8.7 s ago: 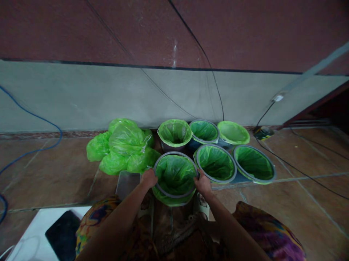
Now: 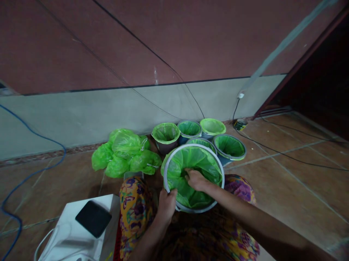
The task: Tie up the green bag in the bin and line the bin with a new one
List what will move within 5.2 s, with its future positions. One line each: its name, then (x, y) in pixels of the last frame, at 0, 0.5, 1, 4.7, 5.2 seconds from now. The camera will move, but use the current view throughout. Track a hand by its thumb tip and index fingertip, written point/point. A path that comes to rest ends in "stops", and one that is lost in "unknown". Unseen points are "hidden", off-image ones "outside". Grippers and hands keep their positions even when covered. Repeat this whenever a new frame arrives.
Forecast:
gray plastic bin rim ring: (194, 178) (192, 175) (194, 179) (193, 182) (184, 179)
blue plastic waste bin: (193, 180) (192, 177) (194, 181) (193, 183) (184, 180)
green plastic bin liner: (191, 175) (192, 173) (192, 178) (191, 182) (185, 179)
left hand: (177, 190)/(179, 189) (176, 185)/(177, 185) (173, 184)/(174, 182) (173, 179)/(173, 182) (166, 175)/(167, 177)
right hand: (183, 178)/(182, 173) (186, 195)/(185, 193) (197, 191)/(194, 187) (193, 173)/(191, 168) (202, 164)/(201, 165)

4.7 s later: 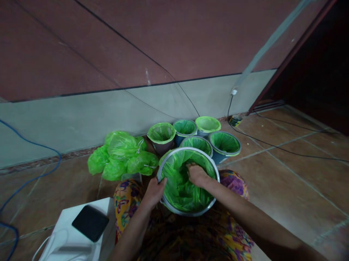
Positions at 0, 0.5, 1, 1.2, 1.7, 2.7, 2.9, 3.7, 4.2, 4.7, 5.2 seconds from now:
gray plastic bin rim ring: (188, 181) (179, 178) (182, 184) (185, 193) (187, 199) (187, 202) (187, 200) (179, 205) (181, 202) (187, 192) (184, 185)
blue plastic waste bin: (188, 182) (179, 179) (181, 180) (184, 187) (185, 194) (186, 197) (185, 197) (177, 198) (180, 197) (186, 191) (184, 185)
green plastic bin liner: (186, 181) (180, 178) (182, 184) (186, 194) (187, 201) (187, 203) (188, 202) (179, 206) (181, 203) (187, 193) (184, 185)
left hand: (167, 179)/(168, 182) (160, 175)/(162, 177) (159, 173)/(159, 172) (166, 176)/(166, 172) (171, 178)/(172, 174) (169, 176)/(169, 179) (164, 180)/(165, 184) (172, 175)/(171, 180) (168, 177)/(167, 181) unknown
right hand: (189, 172)/(186, 167) (196, 162)/(196, 163) (190, 157)/(187, 154) (178, 167)/(176, 159) (188, 171)/(183, 159) (179, 168)/(177, 164) (181, 166)/(179, 163) (179, 180)/(181, 179) (178, 174)/(180, 175) (195, 164)/(197, 166) (200, 161)/(198, 162)

